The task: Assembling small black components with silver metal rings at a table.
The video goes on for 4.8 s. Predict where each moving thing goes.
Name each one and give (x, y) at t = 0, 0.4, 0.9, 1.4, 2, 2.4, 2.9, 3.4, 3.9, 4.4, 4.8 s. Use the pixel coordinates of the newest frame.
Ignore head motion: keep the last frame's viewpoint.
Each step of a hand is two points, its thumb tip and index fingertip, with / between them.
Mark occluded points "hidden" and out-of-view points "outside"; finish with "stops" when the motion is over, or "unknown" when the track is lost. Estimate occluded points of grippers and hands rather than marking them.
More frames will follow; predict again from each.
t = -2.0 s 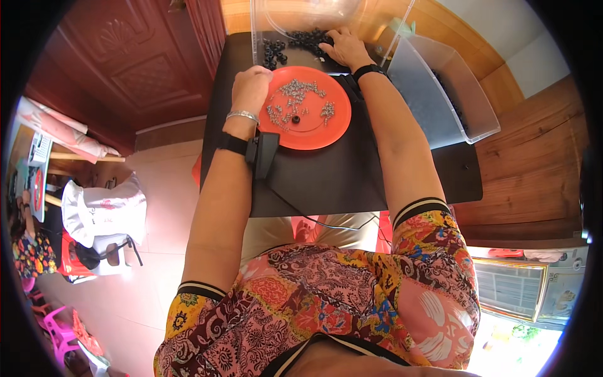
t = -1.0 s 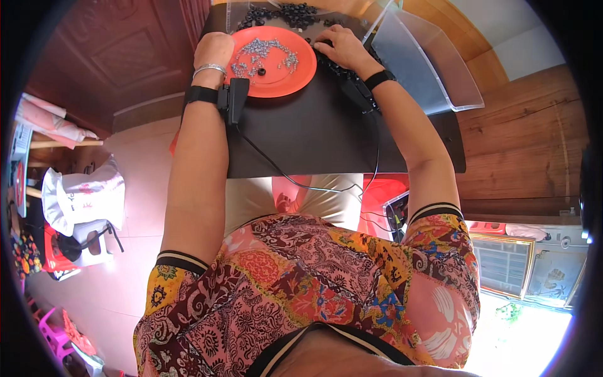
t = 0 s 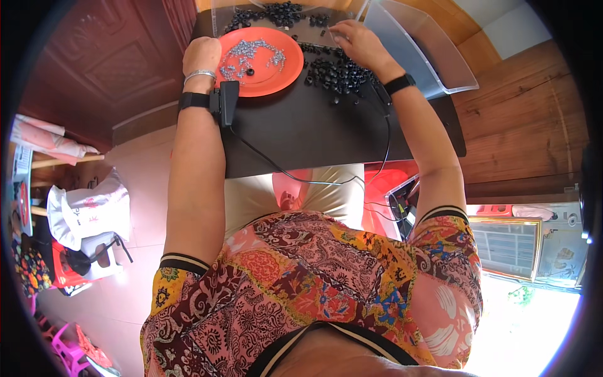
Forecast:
round black plastic housing: hidden hidden hidden (273, 45) (267, 51) (274, 56) (247, 44) (234, 44) (238, 45) (252, 47) (268, 53)
left hand: (213, 41)/(215, 45) (213, 41)/(215, 45) (251, 26)/(254, 30) (259, 45)/(273, 53) (255, 48)/(268, 51) (262, 52)/(276, 56) (240, 45)/(253, 49) (226, 43)/(241, 47) (229, 45)/(244, 49) (243, 47)/(256, 51) (257, 52)/(271, 57)
right hand: (337, 38)/(332, 29) (350, 52)/(349, 47) (337, 96)/(337, 86) (277, 50)/(272, 39) (275, 65)/(275, 43) (277, 65)/(275, 48) (288, 52)/(286, 44) (290, 77)/(284, 70) (284, 76)/(280, 72) (278, 76)/(276, 73) (276, 50)/(272, 47)

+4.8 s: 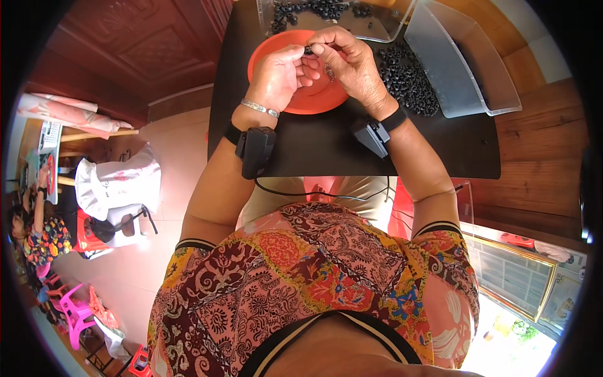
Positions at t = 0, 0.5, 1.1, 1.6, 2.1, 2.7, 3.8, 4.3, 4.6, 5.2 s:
round black plastic housing: (308, 50) (309, 52) (267, 33) (269, 32) (269, 33) (269, 36) (280, 41) (286, 43) (292, 46) (306, 51)
left hand: (297, 48)/(311, 53) (300, 47)/(314, 53) (256, 34)/(274, 36) (256, 35)/(275, 37) (259, 34)/(278, 37) (260, 35)/(276, 40) (272, 39)/(287, 46) (278, 42)/(291, 47) unknown
right hand: (317, 48)/(313, 44) (316, 49)/(311, 46) (301, 84)/(297, 79) (307, 87)/(304, 82) (329, 62)/(328, 56) (377, 48)/(384, 45) (364, 56)/(369, 53) (366, 57)/(372, 54) (367, 58)/(371, 56) (335, 47)/(326, 42)

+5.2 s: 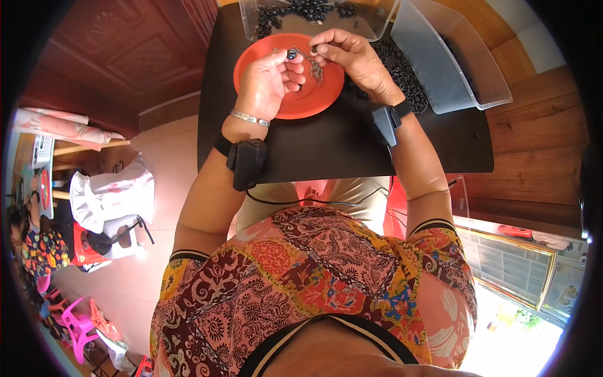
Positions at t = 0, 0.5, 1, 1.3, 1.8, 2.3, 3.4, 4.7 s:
small black plastic insert: (314, 49) (306, 51) (304, 54) (303, 56) (303, 54) (301, 56) hidden hidden
right hand: (320, 49)/(311, 45) (313, 52)/(305, 48) (311, 56)/(304, 50) (308, 57)/(303, 53) (310, 54)/(305, 50) (312, 55)/(306, 50) (305, 61)/(301, 52) (304, 68)/(305, 51)

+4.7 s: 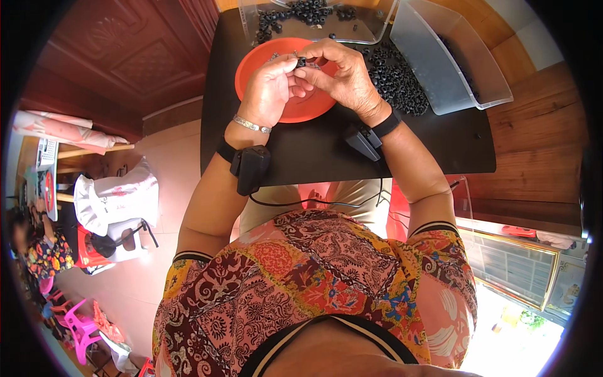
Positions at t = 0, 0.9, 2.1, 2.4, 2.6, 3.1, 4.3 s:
right hand: (304, 72)/(304, 55) (303, 65)/(298, 60) (306, 70)/(306, 54) (309, 64)/(310, 57) (309, 62)/(312, 57) (302, 74)/(306, 54) (299, 77)/(303, 70)

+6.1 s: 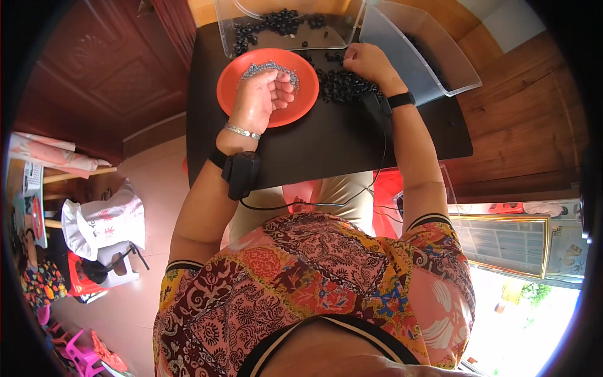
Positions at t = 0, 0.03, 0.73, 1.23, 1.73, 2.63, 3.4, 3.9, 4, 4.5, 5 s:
round black plastic housing: hidden hidden (277, 70) (277, 70) (277, 70) (264, 65) (255, 63) (256, 64) (256, 64) (265, 67) (277, 72)
left hand: (273, 71)/(284, 79) (273, 71)/(285, 79) (267, 69)/(278, 72) (266, 68)/(280, 69) (266, 69)/(278, 69) (254, 64)/(269, 69) (247, 62)/(262, 67) (247, 63)/(262, 67) (247, 62)/(262, 67) (256, 65)/(271, 71) (267, 69)/(280, 75)
right hand: (347, 62)/(348, 58) (343, 61)/(344, 57) (281, 78)/(280, 65) (281, 79)/(281, 66) (281, 78)/(278, 66) (292, 84)/(289, 78) (296, 77)/(296, 72) (289, 82)/(287, 78) (289, 82)/(288, 78) (289, 74)/(288, 68) (280, 66)/(279, 63)

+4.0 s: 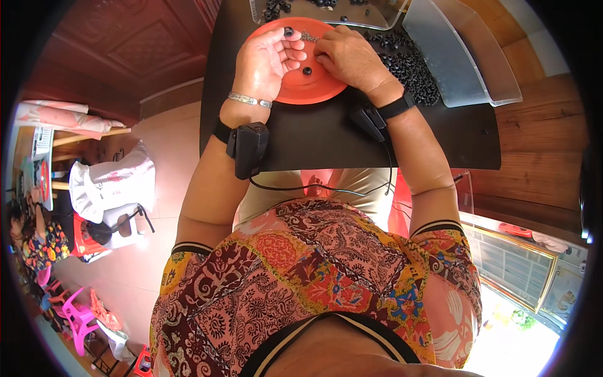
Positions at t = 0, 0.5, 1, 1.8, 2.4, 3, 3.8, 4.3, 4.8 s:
round black plastic housing: (288, 32) (298, 37) (312, 44) (305, 42) (299, 40) (302, 42) (311, 45) (312, 46) (318, 45)
small black plastic insert: hidden hidden hidden hidden hidden hidden (337, 32) (326, 37) (324, 38)
left hand: (278, 29)/(295, 36) (288, 33)/(305, 41) (301, 38)/(315, 47) (289, 42)/(303, 45) (289, 36)/(305, 45) (291, 37)/(308, 46) (300, 41)/(315, 50) (301, 40)/(316, 50) (307, 42)/(319, 49)
right hand: (323, 57)/(323, 52) (325, 47)/(324, 41) (316, 38)/(316, 34) (310, 50)/(315, 43) (389, 32)/(388, 31) (369, 48)/(370, 45) (342, 26)/(332, 27) (333, 32)/(323, 28) (333, 34)/(324, 30)

